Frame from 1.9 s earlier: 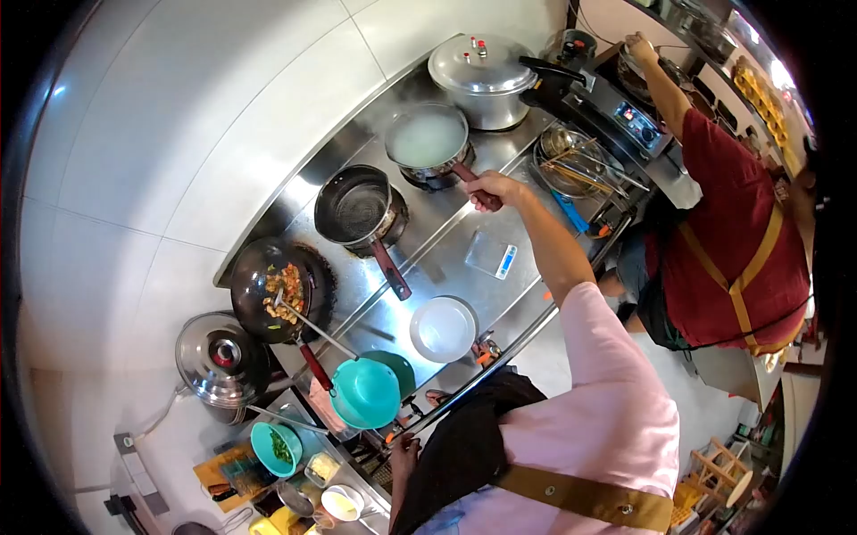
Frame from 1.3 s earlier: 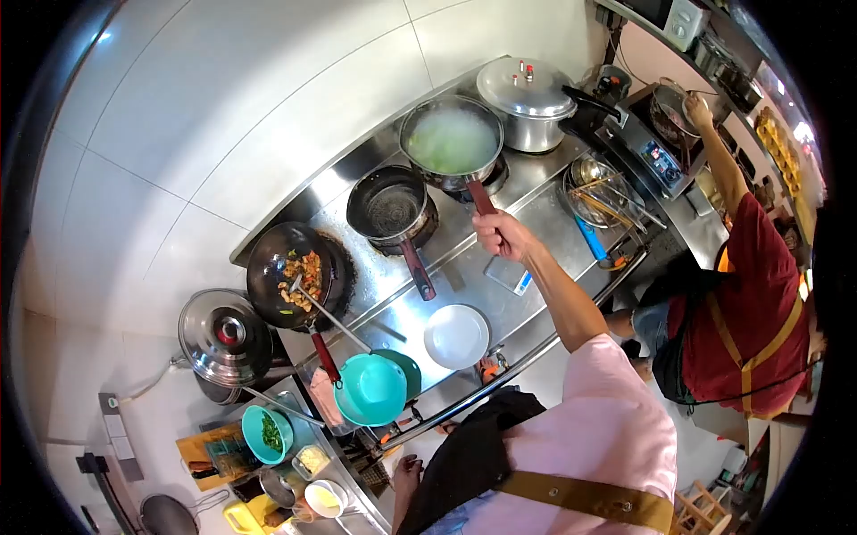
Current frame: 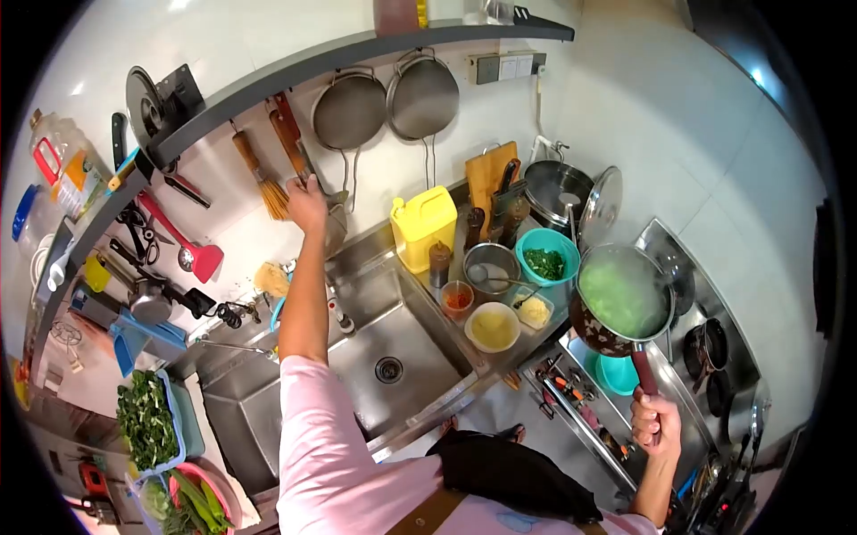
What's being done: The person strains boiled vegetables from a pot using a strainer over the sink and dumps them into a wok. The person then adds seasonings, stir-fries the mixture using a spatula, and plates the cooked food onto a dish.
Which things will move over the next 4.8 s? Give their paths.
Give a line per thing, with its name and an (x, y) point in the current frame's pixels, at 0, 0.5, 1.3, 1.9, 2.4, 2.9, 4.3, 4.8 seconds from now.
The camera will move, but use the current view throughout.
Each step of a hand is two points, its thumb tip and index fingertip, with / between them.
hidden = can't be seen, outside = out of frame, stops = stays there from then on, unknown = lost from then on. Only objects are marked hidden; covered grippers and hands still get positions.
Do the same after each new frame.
dark saucepan with red handle: (621, 298) (581, 272) (436, 350) (400, 365) (390, 366) (389, 352) (392, 368) (392, 340)
mesh strainer with wooden handle: (331, 230) (332, 270) (373, 424) (355, 422) (364, 410) (358, 404) (350, 411) (348, 406)
sliced green vegetables: (620, 296) (574, 276) (443, 361) (394, 375) (377, 389) (363, 394) hidden (355, 401)
left hand: (311, 176)/(299, 181) (323, 174)/(321, 187) (401, 466)/(380, 441) (387, 471)/(385, 463) (396, 450)/(402, 452) (395, 446)/(397, 448) (396, 447)/(396, 447) (384, 451)/(385, 448)
right hand: (647, 398)/(647, 398) (620, 388)/(624, 384) (515, 413)/(517, 410) (460, 436)/(468, 431) (452, 435)/(463, 436) (456, 417)/(458, 407) (470, 421)/(470, 416) (459, 438)/(466, 429)

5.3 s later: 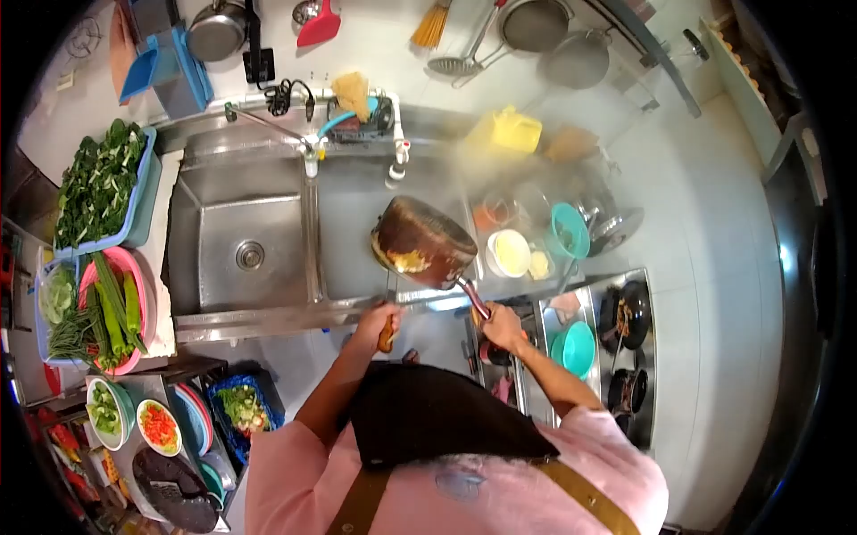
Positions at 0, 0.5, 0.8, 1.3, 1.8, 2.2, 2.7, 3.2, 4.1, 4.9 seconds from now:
dark saucepan with red handle: (423, 242) (451, 210) (411, 236) (374, 230) (393, 228) (400, 201) (429, 221) (445, 218) (433, 214) (463, 231)
mesh strainer with wooden handle: (383, 249) (361, 239) (328, 231) (319, 221) (324, 213) (342, 210) (335, 232) (367, 256) (383, 260) (449, 234)
sliced green vegetables: (377, 240) (359, 239) (325, 232) (317, 223) (322, 215) (339, 212) (333, 234) (364, 256) (382, 260) (447, 233)
left hand: (401, 309)/(401, 314) (361, 323)/(365, 322) (344, 326)/(346, 322) (369, 319)/(361, 303) (355, 310)/(350, 296) (361, 310)/(359, 296) (348, 322)/(348, 315) (371, 325)/(374, 327) (379, 329)/(382, 332) (424, 319)/(427, 324)
right hand: (478, 316)/(483, 314) (503, 297)/(505, 293) (462, 260)/(469, 256) (412, 191)/(408, 188) (435, 265)/(446, 264) (435, 254)/(444, 255) (471, 294)/(476, 293) (477, 306)/(482, 307) (490, 312)/(496, 303) (472, 335)/(476, 337)

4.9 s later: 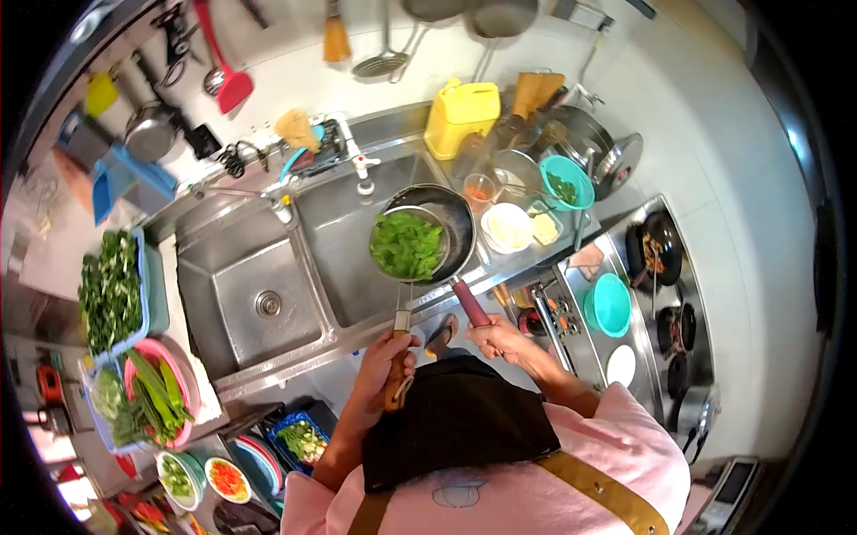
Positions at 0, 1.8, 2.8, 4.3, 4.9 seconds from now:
dark saucepan with red handle: (431, 231) (702, 373) stops
mesh strainer with wooden handle: (408, 245) (714, 372) (708, 367) (729, 315) (714, 260)
sliced green vegetables: (406, 245) (713, 373) (704, 369) (712, 317) (662, 256)
left hand: (407, 336)/(412, 340) (583, 219)/(590, 199) (564, 331)/(561, 329) (664, 304)/(660, 308) (668, 297)/(663, 299)
right hand: (469, 335)/(475, 335) (692, 384)/(691, 388) (706, 370)/(695, 365) (715, 349)/(714, 348) (692, 309)/(699, 299)

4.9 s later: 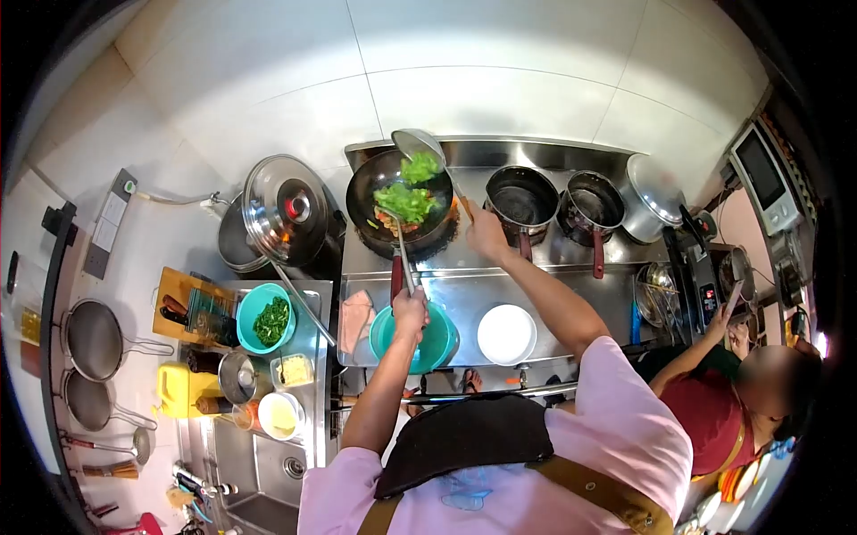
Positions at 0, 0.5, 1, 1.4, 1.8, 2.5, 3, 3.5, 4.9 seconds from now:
mesh strainer with wooden handle: (418, 151) (395, 160) (405, 145) (422, 127) (317, 215) (249, 484) (240, 480) (282, 523) hidden
long metal spatula: (403, 254) (393, 243) (396, 236) (411, 240) (415, 254) stops
left hand: (421, 285)/(422, 291) (406, 269)/(410, 276) (412, 263)/(416, 268) (433, 270)/(429, 274) (398, 326)/(385, 304) (217, 499)/(217, 497) (203, 508)/(194, 499) (210, 485)/(208, 485) (258, 485)/(239, 478)
right hand: (474, 225)/(469, 201) (476, 224)/(465, 195) (479, 226)/(470, 192) (478, 223)/(475, 196) (425, 293)/(407, 276) (284, 481)/(280, 471) (277, 483)/(261, 474) (269, 490)/(259, 490) (259, 489)/(255, 482)

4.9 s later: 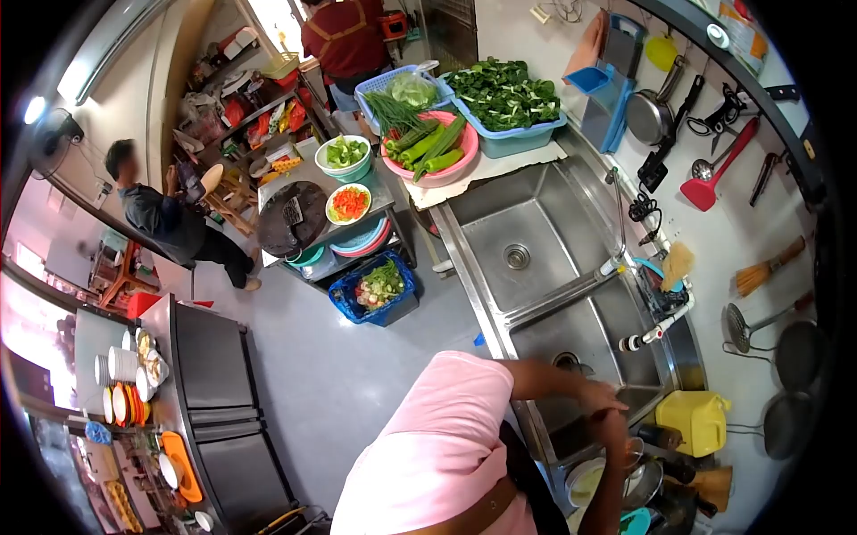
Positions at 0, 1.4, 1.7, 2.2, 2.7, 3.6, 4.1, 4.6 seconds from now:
mesh strainer with wooden handle: hidden (697, 327) (695, 324) (724, 348) stops
left hand: (597, 422)/(620, 411) (819, 297)/(815, 281) (807, 295)/(804, 274) (700, 481)/(707, 478) outside outside stops
right hand: (595, 420)/(601, 418) outside outside outside outside outside outside outside

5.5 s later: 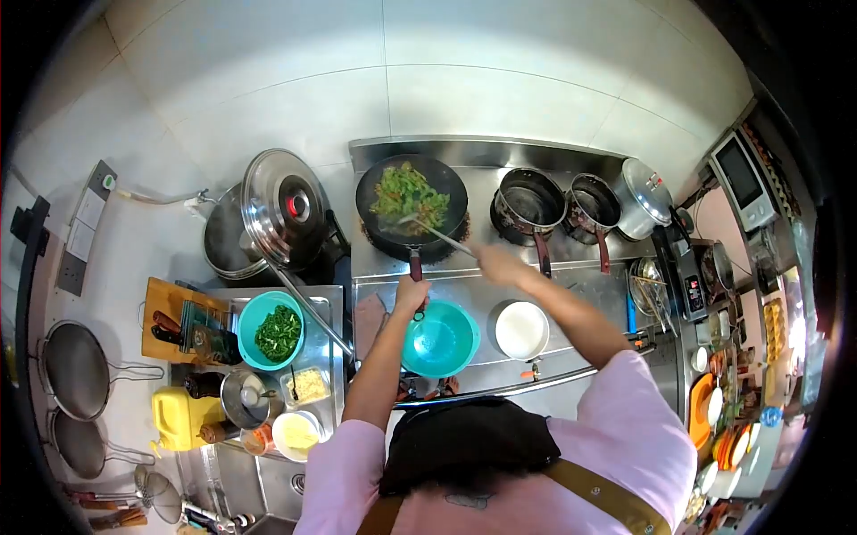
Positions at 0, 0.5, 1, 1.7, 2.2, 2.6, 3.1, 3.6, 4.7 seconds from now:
black wok with red handle: (411, 199) (409, 198) (408, 198) (409, 199) (413, 200) (421, 204) (415, 208) (413, 198) (392, 217)
long metal spatula: (442, 235) (470, 227) (476, 198) (452, 178) (469, 231) (457, 235) (463, 243) (441, 224) (454, 232)
sliced green vegetables: (408, 195) (412, 200) (406, 195) (405, 207) (413, 220) (411, 177) (413, 175) (408, 198) (378, 218)
left hand: (429, 282)/(426, 285) (431, 283)/(424, 282) (435, 281)/(426, 281) (430, 283)/(421, 282) (433, 269)/(429, 280) (439, 288)/(435, 299) (434, 299)/(430, 311) (424, 279)/(410, 277) (427, 233)/(423, 226)
right hand: (477, 260)/(477, 254) (510, 240)/(512, 238) (495, 198)/(499, 200) (471, 186)/(478, 187) (517, 249)/(512, 247) (510, 273)/(498, 259) (509, 276)/(495, 259) (480, 261)/(469, 245) (483, 258)/(481, 250)

